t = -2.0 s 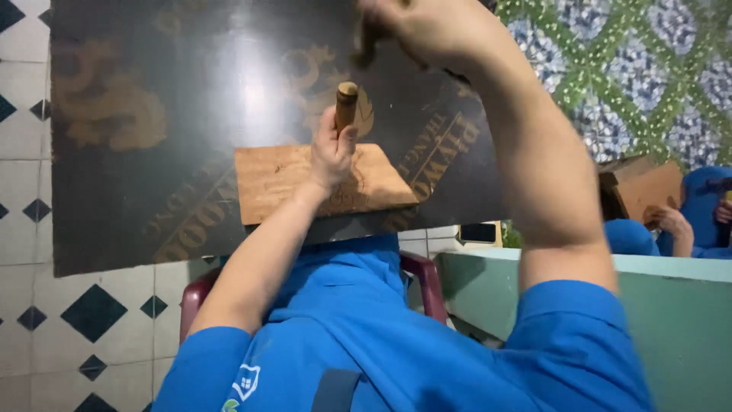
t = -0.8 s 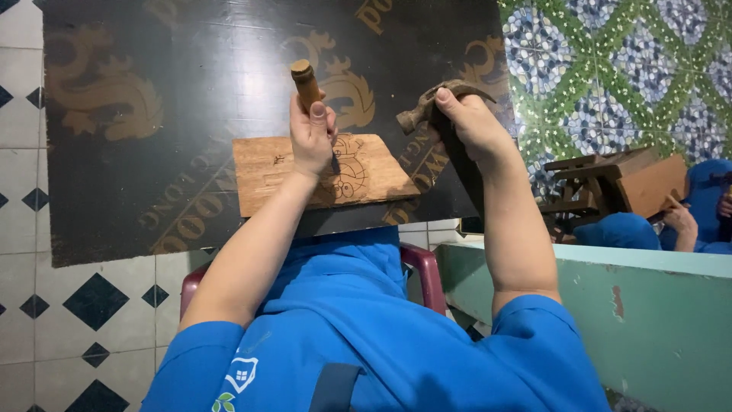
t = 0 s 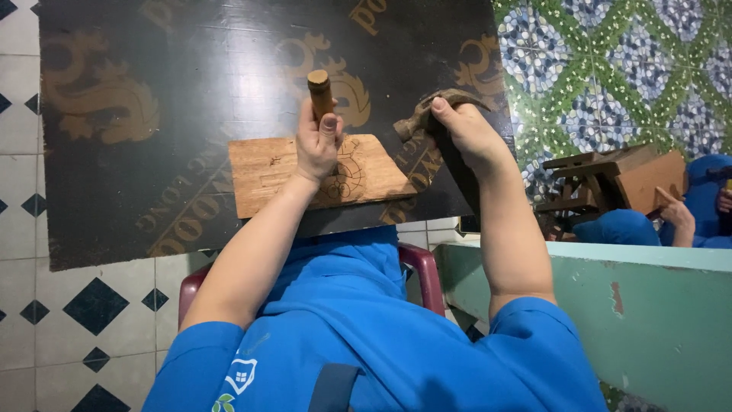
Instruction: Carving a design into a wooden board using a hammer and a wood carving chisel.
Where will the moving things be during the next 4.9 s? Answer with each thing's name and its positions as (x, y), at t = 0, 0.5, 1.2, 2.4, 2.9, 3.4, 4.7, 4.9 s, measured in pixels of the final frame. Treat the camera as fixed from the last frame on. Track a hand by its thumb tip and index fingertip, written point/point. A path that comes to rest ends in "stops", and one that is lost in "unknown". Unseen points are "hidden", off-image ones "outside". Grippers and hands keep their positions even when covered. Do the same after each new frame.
wood-handled carving chisel: (326, 121) (326, 123) (334, 124) (315, 112) (301, 112) (306, 115) (345, 112) (339, 112)
claw hammer: (450, 140) (446, 127) (443, 125) (425, 59) (454, 119) (444, 140) (415, 53) (414, 42)
left hand: (331, 112)/(336, 105) (330, 120)/(337, 106) (337, 120)/(345, 109) (311, 102)/(325, 92) (305, 97)/(289, 93) (308, 91)/(308, 89) (348, 111)/(356, 94) (341, 112)/(349, 96)
right hand: (433, 101)/(425, 124) (432, 84)/(423, 119) (428, 82)/(417, 112) (398, 8)/(400, 21) (435, 84)/(432, 63) (423, 106)/(417, 87) (370, 36)/(396, 72) (369, 21)/(399, 59)

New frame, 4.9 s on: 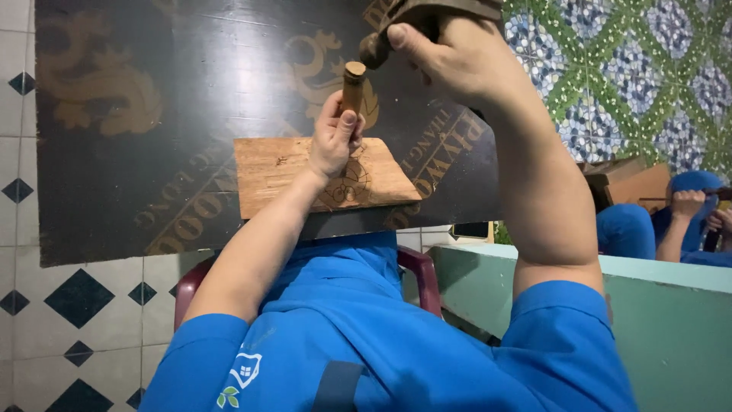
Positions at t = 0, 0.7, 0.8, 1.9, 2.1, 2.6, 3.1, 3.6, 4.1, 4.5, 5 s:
claw hammer: (437, 51) (452, 65) (451, 69) (450, 69) (446, 63) (447, 71) (449, 72) (444, 74) (443, 55) (453, 55) (457, 44)
left hand: (351, 115)/(359, 98) (353, 121)/(359, 100) (352, 119)/(358, 99) (356, 125)/(365, 104) (350, 122)/(359, 103) (349, 123)/(358, 103) (351, 123)/(361, 103) (355, 128)/(365, 107) (357, 133)/(368, 108) (356, 131)/(364, 107) (353, 124)/(354, 97)
right hand: (393, 28)/(419, 67) (409, 45)/(434, 90) (408, 49)/(430, 89) (408, 49)/(431, 85) (401, 43)/(431, 84) (405, 49)/(428, 91) (405, 52)/(429, 90) (399, 52)/(433, 96) (394, 31)/(397, 51) (371, 39)/(405, 57) (368, 29)/(392, 35)

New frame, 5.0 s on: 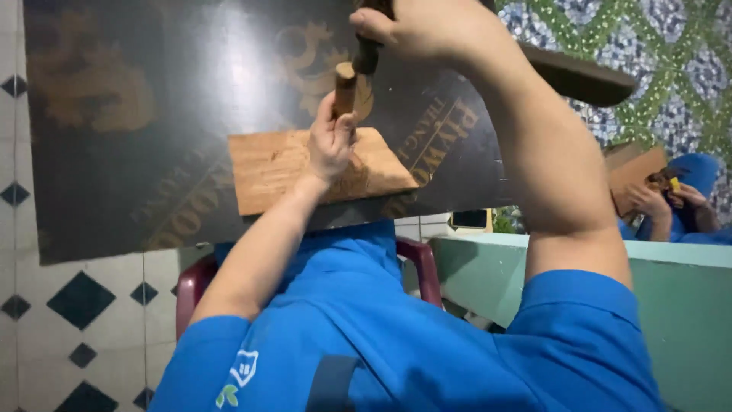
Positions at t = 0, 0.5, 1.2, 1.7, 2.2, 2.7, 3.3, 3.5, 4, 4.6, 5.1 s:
wood-handled carving chisel: (344, 112) (301, 110) (334, 116) (347, 120) (349, 122) (354, 126) (354, 121) (350, 110) (337, 109) (266, 102) (285, 99)
claw hammer: (446, 32) (477, 160) (468, 190) (466, 191) (458, 110) (459, 70) (469, 56) (478, 121) (417, 219) (381, 192) (407, 185)
wooden board with drawn design: (315, 169) (315, 169) (315, 169) (315, 169) (315, 169) (315, 169) (315, 169) (315, 169) (315, 169) (266, 178) (267, 179)
left hand: (346, 117)/(346, 90) (287, 95)/(302, 81) (328, 110)/(345, 96) (343, 116)/(360, 105) (348, 122)/(361, 112) (355, 130)/(365, 119) (351, 121)/(367, 115) (351, 109)/(365, 101) (338, 96)/(350, 93) (255, 88)/(276, 79) (283, 90)/(296, 78)
right hand: (357, 20)/(382, 25) (501, 108)/(472, 117) (488, 151)/(461, 163) (480, 154)/(455, 162) (454, 72)/(437, 65) (380, 38)/(392, 53) (389, 27)/(420, 70) (494, 59)/(466, 94) (402, 181)/(402, 188) (354, 151)/(355, 168) (391, 150)/(391, 170)

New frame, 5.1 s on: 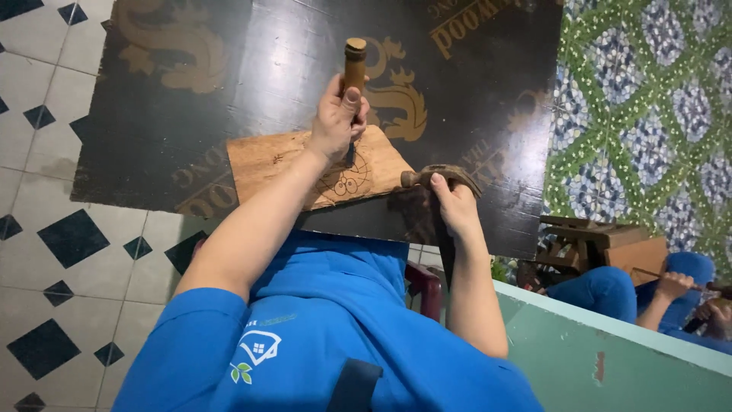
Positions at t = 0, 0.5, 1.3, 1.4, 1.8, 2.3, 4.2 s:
claw hammer: (440, 212) (455, 187) (459, 154) (459, 155) (456, 152) (454, 126) (460, 56)
left hand: (355, 92)/(367, 83) (362, 91)/(380, 87) (361, 94)/(377, 88) (361, 94)/(376, 89) (361, 95)/(377, 90) (343, 94)/(361, 86) (346, 106)/(366, 94)
right hand: (435, 174)/(427, 193) (443, 154)/(443, 158) (441, 124)/(440, 149) (443, 122)/(440, 150) (440, 119)/(438, 154) (425, 100)/(427, 116) (382, 13)/(405, 42)

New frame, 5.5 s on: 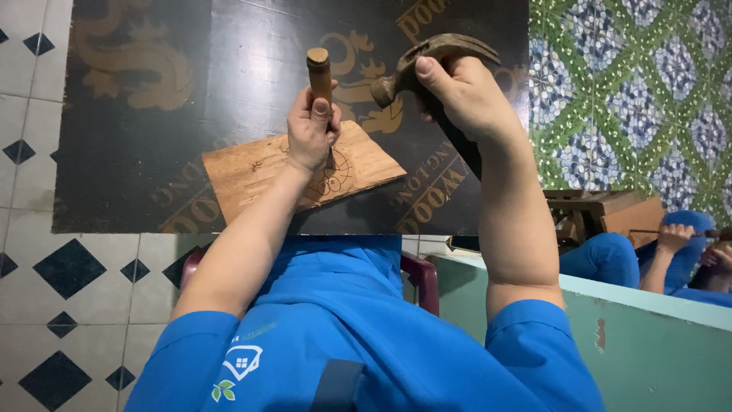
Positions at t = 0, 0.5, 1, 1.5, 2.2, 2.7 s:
wood-handled carving chisel: (324, 105) (327, 108) (340, 105) (369, 104) (354, 109) (351, 111)
claw hammer: (441, 103) (397, 30) (412, 28) (483, 139) (470, 155) (469, 126)
left hand: (323, 103)/(336, 86) (329, 107)/(342, 91) (343, 106)/(350, 104) (376, 103)/(384, 104) (359, 103)/(371, 97) (355, 112)/(368, 102)
right hand: (415, 58)/(421, 103) (341, 17)/(327, 10) (367, 21)/(355, 30) (489, 86)/(468, 96) (478, 108)/(458, 123) (471, 84)/(451, 117)

